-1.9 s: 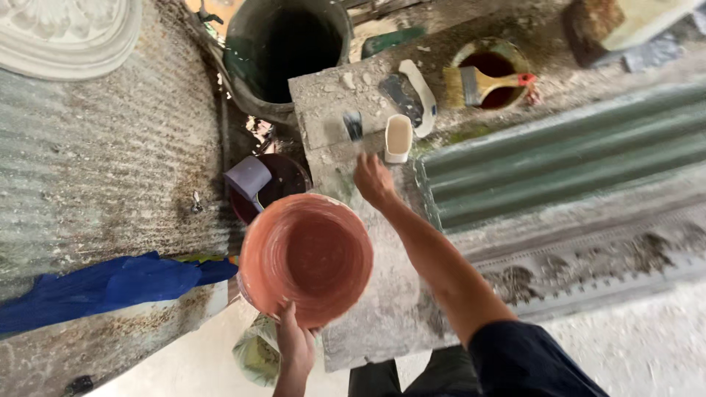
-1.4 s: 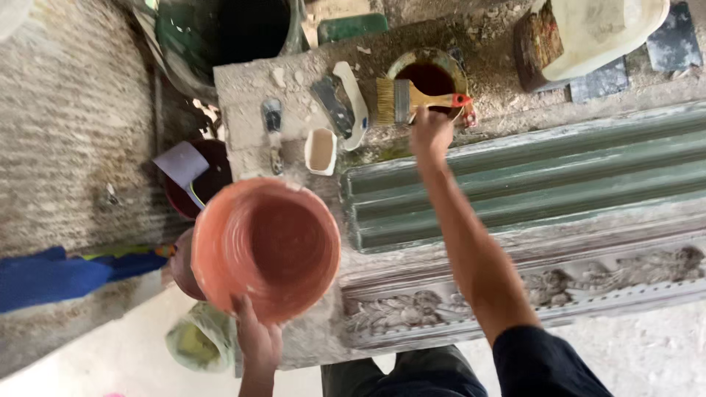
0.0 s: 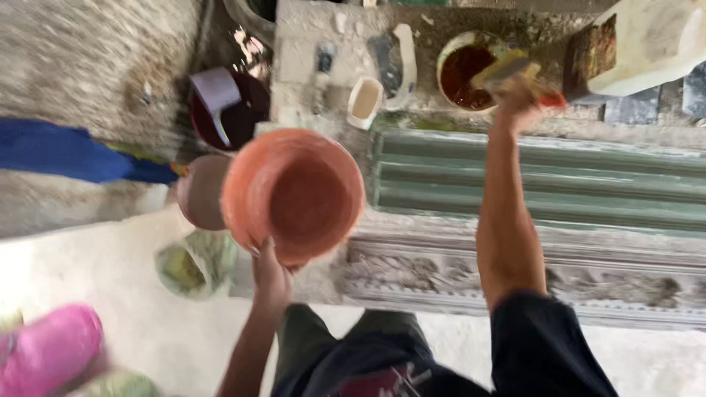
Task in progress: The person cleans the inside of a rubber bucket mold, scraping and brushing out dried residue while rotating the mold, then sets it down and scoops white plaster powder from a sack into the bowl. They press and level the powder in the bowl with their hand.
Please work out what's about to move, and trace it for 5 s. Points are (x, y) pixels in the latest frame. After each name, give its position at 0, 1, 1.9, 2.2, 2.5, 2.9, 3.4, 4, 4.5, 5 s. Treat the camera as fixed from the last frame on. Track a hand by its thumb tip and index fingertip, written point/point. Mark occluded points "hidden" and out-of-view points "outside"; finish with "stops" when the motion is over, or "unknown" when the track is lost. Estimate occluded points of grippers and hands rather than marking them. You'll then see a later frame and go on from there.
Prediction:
orange rubber bucket: (292, 197) (288, 274) (303, 254) (287, 265) (278, 257) (279, 264) (271, 265) (281, 260) (285, 258) (288, 259)
red-tipped paintbrush: (516, 81) (308, 280) (290, 252) (287, 283) (302, 278) (306, 290) (278, 290) (307, 269) (311, 272) (305, 285)
left hand: (267, 238)/(259, 229) (261, 277)/(272, 249) (262, 232)/(289, 206) (248, 281)/(264, 256) (240, 284)/(245, 255) (236, 280)/(239, 245) (240, 302)/(230, 265) (258, 303)/(231, 269) (248, 289)/(233, 254) (256, 298)/(234, 265)
right hand: (522, 73)/(530, 76) (295, 250)/(299, 240) (273, 229)/(281, 223) (288, 257)/(297, 247) (293, 264)/(300, 254) (301, 284)/(299, 282) (286, 279)/(283, 267) (300, 252)/(300, 243) (309, 260)/(313, 251) (307, 278)/(304, 271)

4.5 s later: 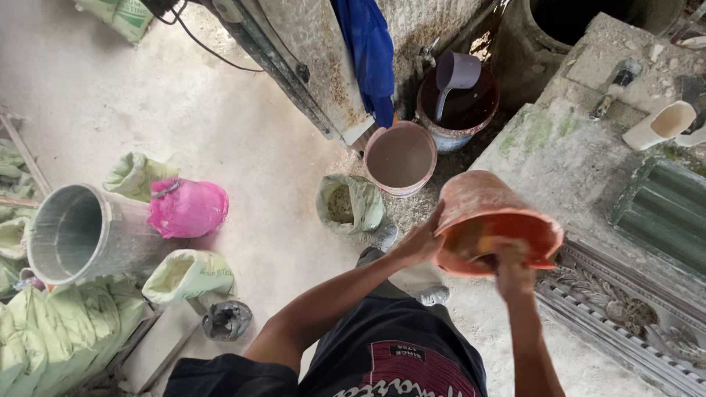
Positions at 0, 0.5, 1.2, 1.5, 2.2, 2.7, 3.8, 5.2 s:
orange rubber bucket: (494, 224) (482, 229) (488, 227) (465, 221) (458, 225) (476, 218) (467, 231) (455, 231)
red-tipped paintbrush: (505, 250) (496, 259) (498, 270) (455, 241) (458, 262) (504, 261) (503, 265) (446, 252)
left hand: (439, 234)/(442, 198) (430, 248)/(429, 209) (434, 227)/(441, 192) (423, 235)/(418, 195) (412, 243)/(409, 207) (425, 230)/(427, 193) (424, 234)/(418, 205) (416, 251)/(413, 215)
right hand: (496, 241)/(499, 237) (482, 257)/(485, 249) (481, 268)/(481, 271) (456, 243)/(453, 236) (457, 253)/(455, 249) (478, 259)/(480, 254) (476, 260)/(478, 255) (451, 230)/(455, 217)

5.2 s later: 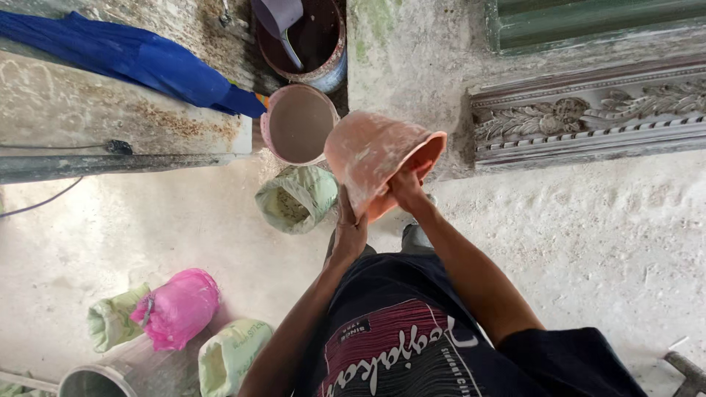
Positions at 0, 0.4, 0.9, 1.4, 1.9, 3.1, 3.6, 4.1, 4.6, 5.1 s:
orange rubber bucket: (381, 163) (383, 159) (379, 124) (375, 93) (362, 117) (272, 158) (283, 191) (286, 187) (288, 167) (303, 140)
red-tipped paintbrush: (388, 186) (417, 195) (419, 187) (514, 174) outside outside hidden hidden hidden hidden
purple plastic water dipper: (277, 14) (277, 14) (277, 14) (277, 14) (277, 14) (277, 14) (279, 10) (293, 29) (303, 33) (291, 35)
left hand: (364, 207)/(337, 180) (361, 203)/(330, 179) (337, 146)/(334, 142) (334, 118)/(338, 124) (320, 111)/(322, 106) (273, 200)/(277, 195) (277, 217)/(276, 216) (279, 210)/(279, 210) (279, 191)/(281, 190) (294, 168)/(289, 167)
right hand: (381, 161)/(376, 148) (409, 189)/(411, 175) (418, 194)/(419, 186) (516, 179)/(525, 168) (616, 7)/(618, 4) outside (286, 52)/(299, 51) (300, 66)/(312, 65) (327, 70)/(329, 53) (309, 49)/(318, 65)

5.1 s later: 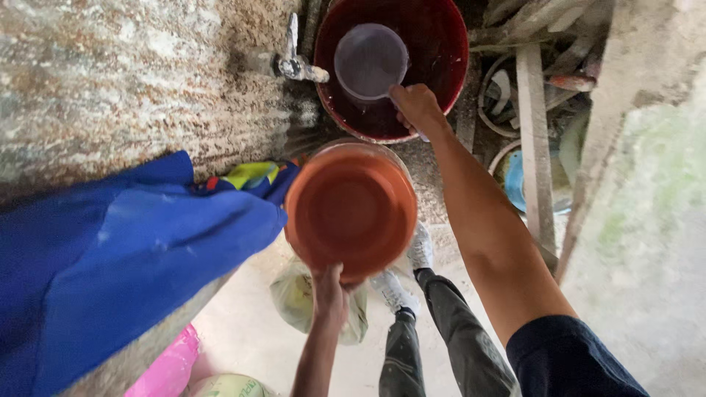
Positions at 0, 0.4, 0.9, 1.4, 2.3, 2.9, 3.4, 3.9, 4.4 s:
orange rubber bucket: (351, 213) (347, 194) (338, 226) (330, 256) (336, 261) (337, 250) (336, 246) (334, 253) (334, 258)
purple plastic water dipper: (371, 63) (373, 92) (383, 169) (350, 251) (384, 79) (376, 208) (381, 247) (379, 252) (389, 120)
left hand: (338, 263)/(324, 248) (340, 227)/(323, 214) (334, 260)/(313, 239) (332, 286)/(322, 263) (332, 304)/(327, 287) (337, 281)/(321, 258) (340, 280)/(322, 257) (337, 288)/(321, 262) (331, 293)/(324, 272)
right hand: (390, 84)/(397, 109) (401, 119)/(421, 122) (408, 197)/(430, 186) (395, 255)/(399, 245) (397, 109)/(411, 104) (418, 209)/(432, 197) (419, 259)/(435, 244) (410, 272)/(423, 255) (398, 121)/(408, 117)

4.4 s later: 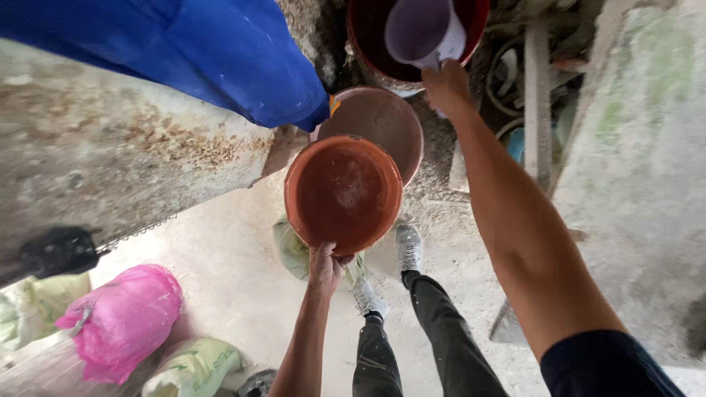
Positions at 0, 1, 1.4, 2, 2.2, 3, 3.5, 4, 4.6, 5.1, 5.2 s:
orange rubber bucket: (343, 195) (266, 324) (215, 348) (190, 321) stops
purple plastic water dipper: (424, 31) (347, 154) hidden hidden hidden hidden hidden hidden hidden hidden hidden
light green sack of white plaster powder: (192, 369) (192, 369) (192, 369) (192, 369) (192, 369) (193, 386) (212, 355) (208, 349) (199, 362) (208, 362) (206, 354)
left hand: (334, 234)/(327, 218) (264, 339)/(265, 340) (231, 366)/(232, 362) (220, 331)/(222, 328) (228, 371)/(233, 360) outside (228, 387)/(226, 382) (214, 385)/(230, 386) outside (185, 390)/(194, 388) (184, 380)/(180, 389)
right hand: (421, 65)/(429, 65) (292, 256)/(307, 251) (225, 293)/(238, 286) (190, 286)/(192, 277) (168, 335)/(183, 322) (175, 374)/(159, 352) (202, 344)/(205, 351) (210, 334)/(211, 342) (175, 360)/(165, 359) (156, 367)/(152, 366) (190, 359)/(190, 356)

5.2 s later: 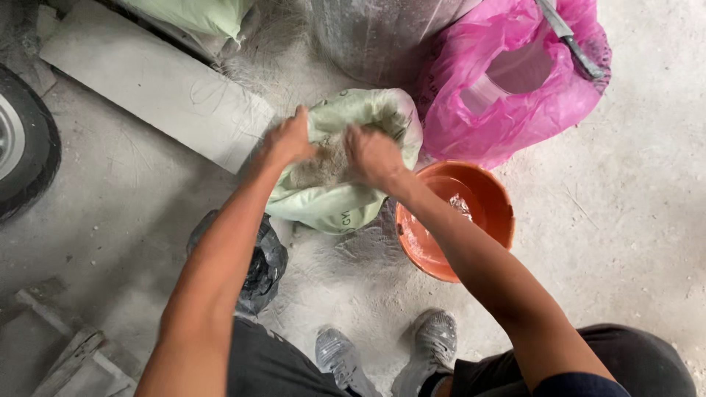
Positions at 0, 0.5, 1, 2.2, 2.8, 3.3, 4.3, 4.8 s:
light green sack of white plaster powder: (340, 161) (345, 153) (346, 154) (338, 164) (344, 166) (346, 163) (352, 169) (352, 170)
left hand: (329, 133)/(300, 104) (307, 193)/(295, 191) (312, 193)/(299, 187) (308, 197)/(309, 195) (304, 200)/(312, 197) (304, 198)/(315, 199) (315, 198)/(316, 197) (316, 201)/(323, 200)
right hand: (355, 149)/(358, 148) (307, 126)/(315, 108) (317, 184)/(322, 183) (451, 193)/(437, 191) (350, 156)/(356, 157) (304, 187)/(305, 168) (465, 180)/(442, 188) (450, 194)/(456, 204)

